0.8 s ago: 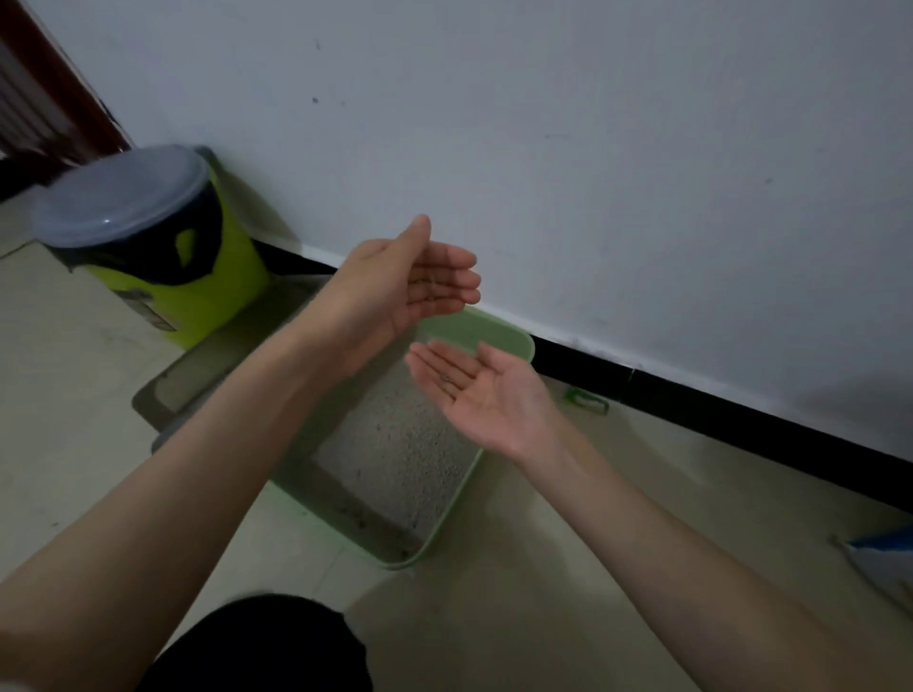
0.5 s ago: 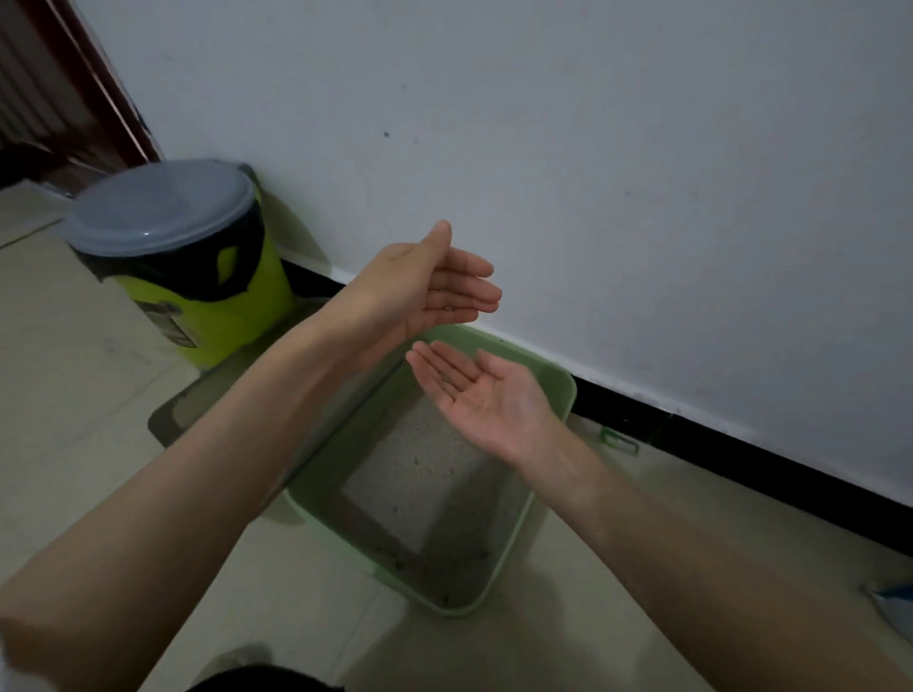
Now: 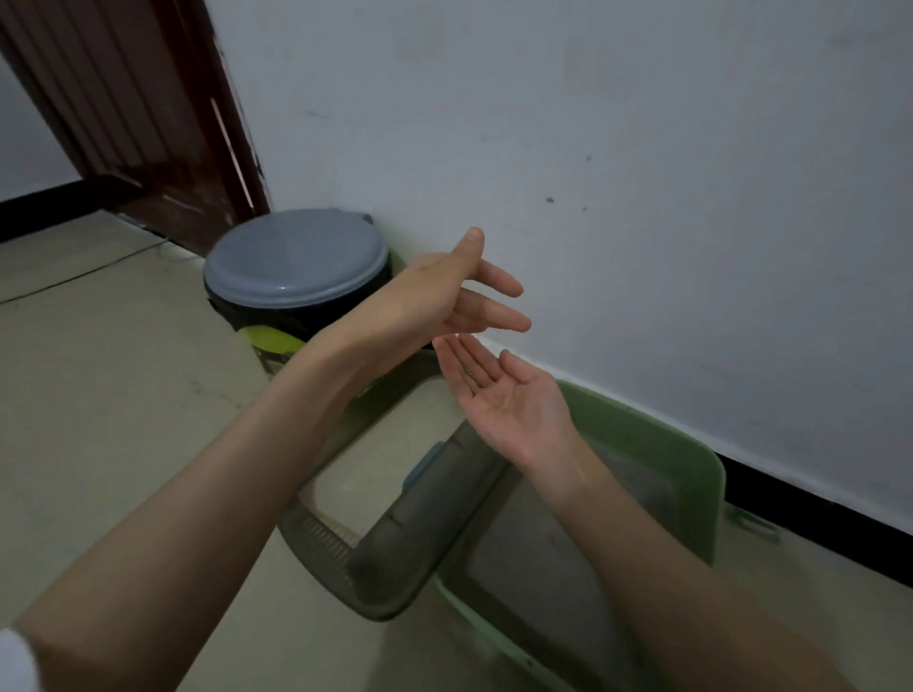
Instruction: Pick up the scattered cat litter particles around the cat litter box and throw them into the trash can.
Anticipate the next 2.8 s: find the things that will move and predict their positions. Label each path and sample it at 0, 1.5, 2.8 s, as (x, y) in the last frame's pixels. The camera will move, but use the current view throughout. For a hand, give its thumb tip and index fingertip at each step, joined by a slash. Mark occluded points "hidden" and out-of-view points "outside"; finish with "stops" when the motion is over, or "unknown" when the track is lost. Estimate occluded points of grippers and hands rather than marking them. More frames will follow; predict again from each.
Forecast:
gray-blue round trash can lid: (295, 257) (285, 213) (297, 254)
small bunch of cat litter particles: (484, 385) (370, 289) hidden
left hand: (481, 230)/(523, 293) (276, 227)/(271, 216) (279, 296)/(273, 280)
right hand: (495, 350)/(449, 341) (386, 259)/(354, 276) (326, 286)/(332, 264)

